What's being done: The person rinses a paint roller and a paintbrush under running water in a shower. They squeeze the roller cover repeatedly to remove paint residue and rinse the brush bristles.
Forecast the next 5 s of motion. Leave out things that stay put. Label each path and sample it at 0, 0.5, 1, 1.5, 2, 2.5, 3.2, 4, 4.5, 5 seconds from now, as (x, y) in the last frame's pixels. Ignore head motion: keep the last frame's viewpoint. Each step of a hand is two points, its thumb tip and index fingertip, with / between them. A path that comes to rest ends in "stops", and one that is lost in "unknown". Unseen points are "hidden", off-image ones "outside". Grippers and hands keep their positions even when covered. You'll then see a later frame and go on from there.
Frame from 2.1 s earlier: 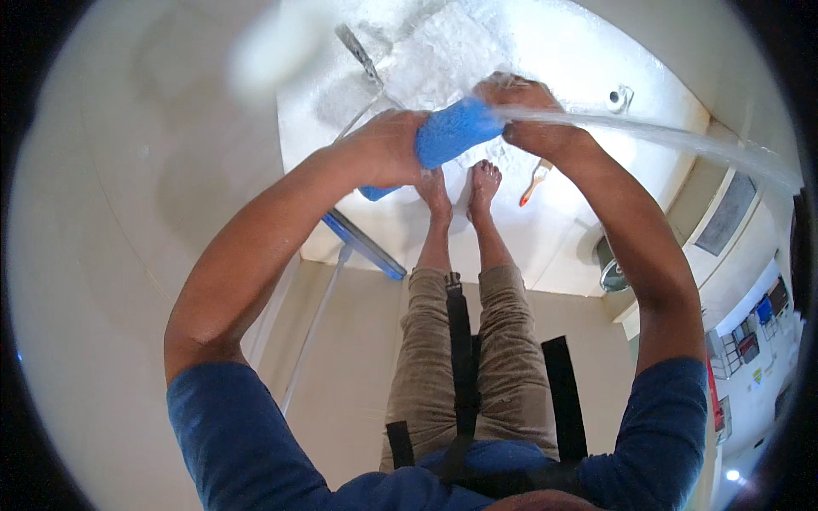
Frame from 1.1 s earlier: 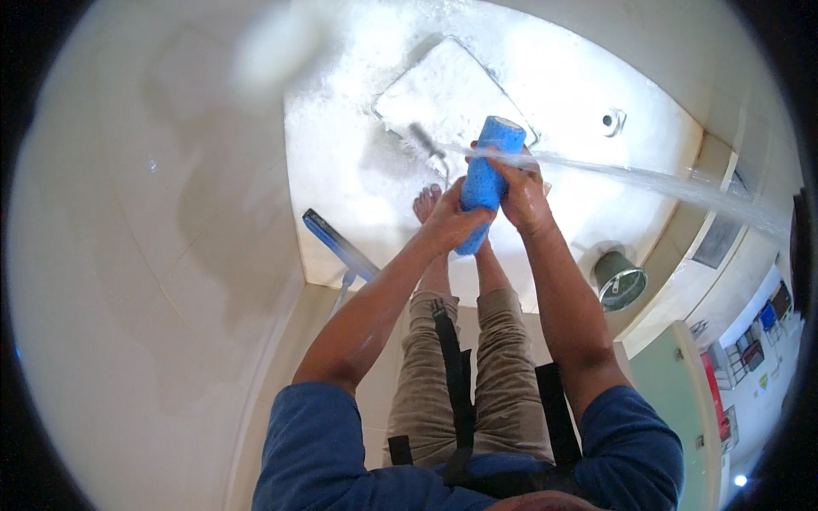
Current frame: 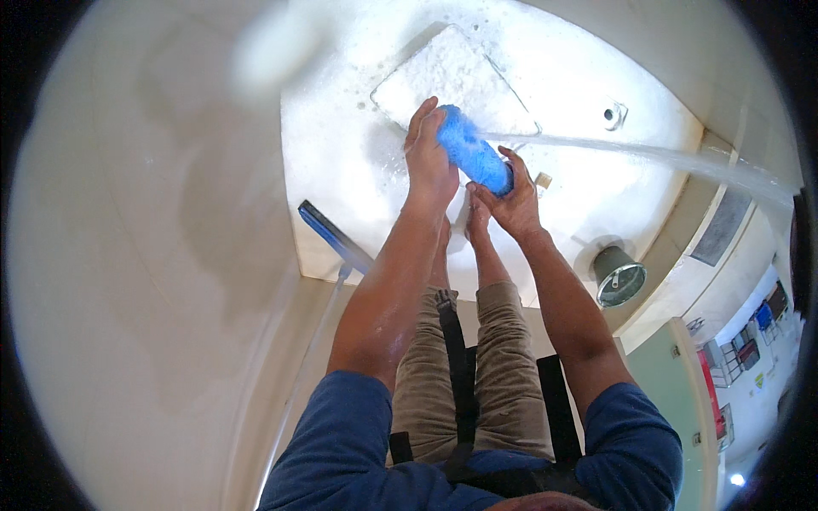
blue paint roller: (474, 153) (497, 168) (460, 141) (480, 128) (475, 139) (470, 130) (465, 134) (470, 110) (472, 105) (448, 111)
left hand: (441, 110)/(445, 101) (487, 116)/(488, 116) (407, 105)/(439, 101) (469, 117)/(489, 127) (457, 130)/(483, 137) (453, 128)/(474, 130) (454, 117)/(472, 120) (477, 94)/(490, 114) (471, 92)/(486, 102) (462, 91)/(472, 98)
right hand: (471, 190)/(499, 153) (500, 184)/(490, 179) (494, 189)/(503, 151) (497, 159)/(506, 151) (487, 168)/(493, 172) (502, 144)/(488, 161) (505, 152)/(492, 159) (520, 124)/(488, 149) (510, 122)/(487, 147) (485, 156)/(506, 116)

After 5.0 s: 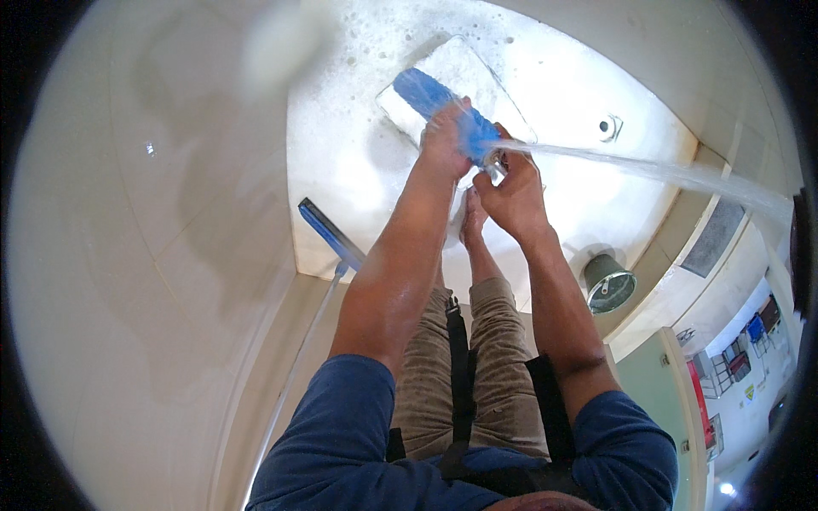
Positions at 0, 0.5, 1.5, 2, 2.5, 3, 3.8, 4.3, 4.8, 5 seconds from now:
blue paint roller: (450, 118) (440, 116) (454, 111) (477, 120) (468, 124) (473, 130) (476, 126) (465, 129) stops
left hand: (464, 99)/(473, 105) (410, 85)/(437, 89) (445, 78)/(457, 89) (489, 110)/(461, 111) (470, 117)/(484, 124) (458, 121)/(475, 125) (460, 114)/(476, 119) (452, 108)/(468, 114) stops
right hand: (483, 160)/(504, 124) (484, 154)/(488, 125) (483, 122)/(450, 140) (494, 125)/(474, 134) (486, 143)/(481, 147) (468, 150)/(485, 151) (467, 147)/(479, 165) (462, 151)/(481, 151) (467, 153)/(482, 151) (459, 155)/(476, 152)

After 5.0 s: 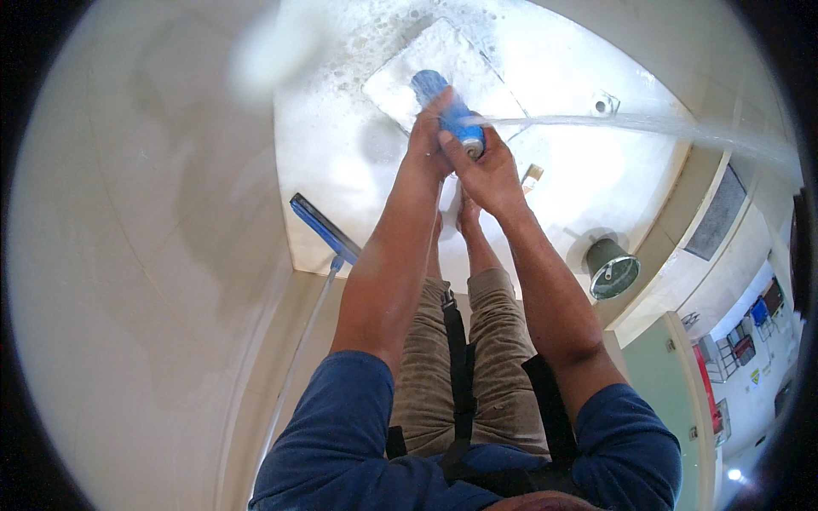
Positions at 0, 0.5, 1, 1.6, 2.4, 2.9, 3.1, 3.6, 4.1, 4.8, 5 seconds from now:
blue paint roller: (451, 112) (454, 111) (452, 106) (437, 113) (438, 116) (453, 151) (457, 159) (463, 163) (441, 158) (463, 110) (474, 102)
left hand: (443, 95)/(459, 98) (446, 90)/(465, 96) (444, 88)/(461, 95) (417, 91)/(452, 97) (459, 117)/(466, 123) (471, 187)/(469, 188) (463, 208)/(455, 197) (439, 215)/(429, 183) (410, 212)/(405, 177) (464, 112)/(484, 121) (471, 106)/(482, 122)
right hand: (451, 137)/(469, 134) (461, 134)/(475, 138) (469, 120)/(475, 139) (461, 131)/(456, 147) (508, 138)/(517, 105) (453, 165)/(435, 146) (462, 165)/(448, 154) (479, 160)/(462, 142) (485, 141)/(467, 121) (497, 122)/(480, 123) (486, 119)/(481, 124)

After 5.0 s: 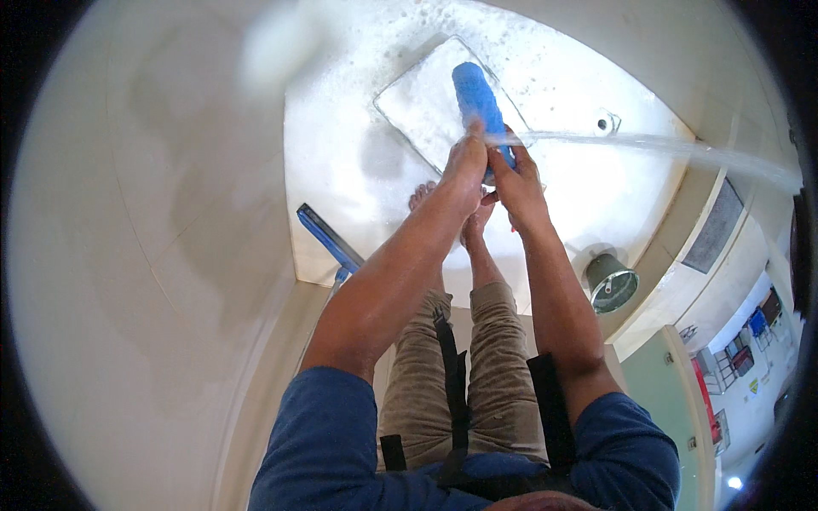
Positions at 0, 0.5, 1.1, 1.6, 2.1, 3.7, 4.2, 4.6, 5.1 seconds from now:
blue paint roller: (484, 121) (463, 126) (464, 123) (461, 127) (471, 127) (464, 131) (450, 123) (453, 126) (450, 133)
left hand: (482, 125)/(491, 140) (462, 111)/(478, 119) (448, 104)/(464, 113) (457, 113)/(469, 120) (456, 121)/(466, 127) (448, 110)/(464, 116) (424, 109)/(457, 108) (431, 102)/(449, 104) (383, 103)/(420, 99)
right hand: (497, 138)/(491, 143) (505, 123)/(485, 160) (500, 123)/(481, 159) (489, 134)/(480, 151) (507, 138)/(485, 159) (507, 154)/(484, 162) (500, 136)/(474, 161) (491, 140)/(470, 158) (480, 147)/(463, 167)

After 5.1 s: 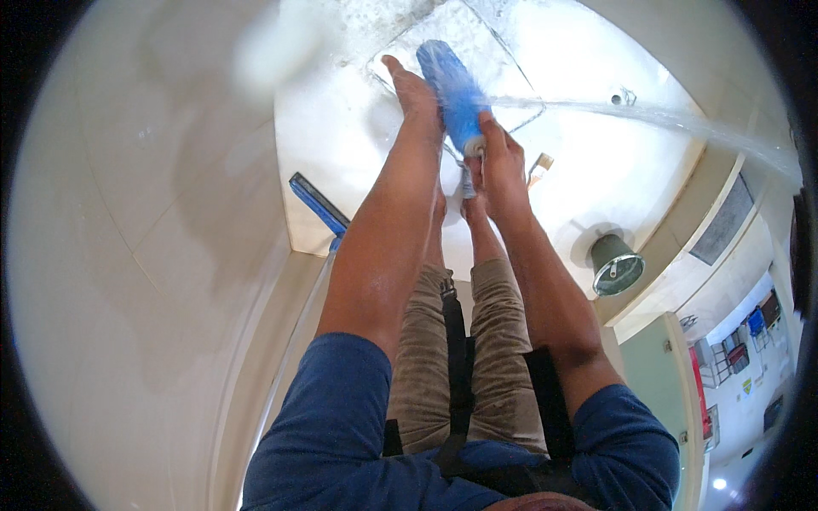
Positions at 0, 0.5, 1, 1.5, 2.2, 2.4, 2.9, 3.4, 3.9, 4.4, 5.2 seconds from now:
blue paint roller: (455, 97) (462, 116) (459, 107) (449, 88) (465, 96) (445, 111) (460, 156) (450, 153) (454, 116) (447, 116) (470, 136)
left hand: (381, 63)/(424, 60) (357, 77)/(410, 76) (380, 87)/(443, 75) (435, 65)/(451, 70) (470, 91)/(482, 98) (464, 125)/(469, 128) (458, 202)/(456, 178) (436, 199)/(431, 157) (410, 121)/(427, 92) (392, 111)/(400, 96) (469, 147)/(453, 140)
right hand: (488, 114)/(468, 135) (461, 153)/(462, 147) (506, 136)/(481, 155) (490, 100)/(477, 123) (490, 132)/(489, 149) (513, 136)/(515, 87) (474, 160)/(447, 139) (474, 149)/(457, 130) (497, 135)/(505, 99) (508, 100)/(490, 100) (487, 57)/(502, 68)

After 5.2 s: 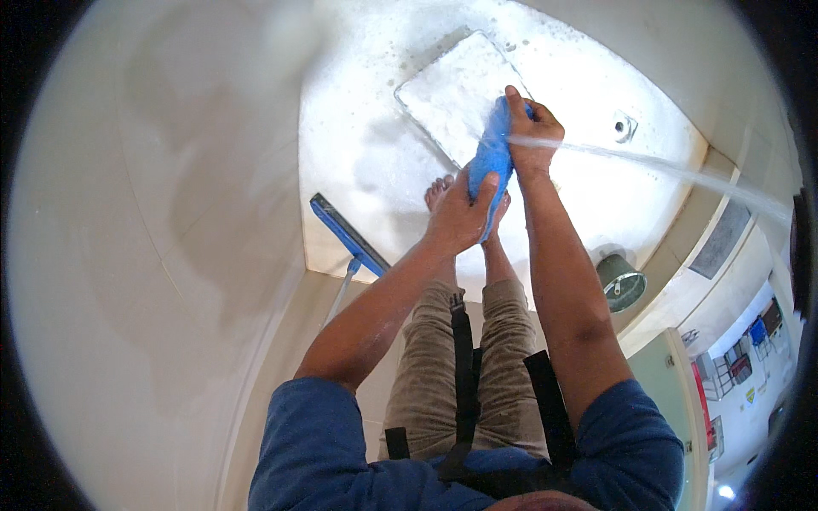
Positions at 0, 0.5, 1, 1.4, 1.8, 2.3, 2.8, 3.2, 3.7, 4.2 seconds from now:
blue paint roller: (492, 166) (489, 130) (492, 129) (492, 133) (472, 158) (476, 196) (479, 238) (542, 244) (584, 287) (639, 348)
left hand: (493, 177)/(475, 169) (471, 121)/(488, 121) (502, 100)/(503, 114) (487, 73)/(499, 79) (474, 113)/(446, 107) (499, 185)/(487, 177) (507, 162)/(497, 142) (570, 207)/(547, 187) (591, 285)/(586, 271) (641, 386)/(655, 358)
right hand: (508, 93)/(519, 102) (491, 163)/(512, 141) (497, 143)/(489, 150) (519, 165)/(483, 173) (468, 202)/(473, 205) (474, 263)/(485, 249) (464, 297)/(486, 250) (526, 293)/(544, 276) (558, 343)/(556, 310) (623, 328)/(638, 316)

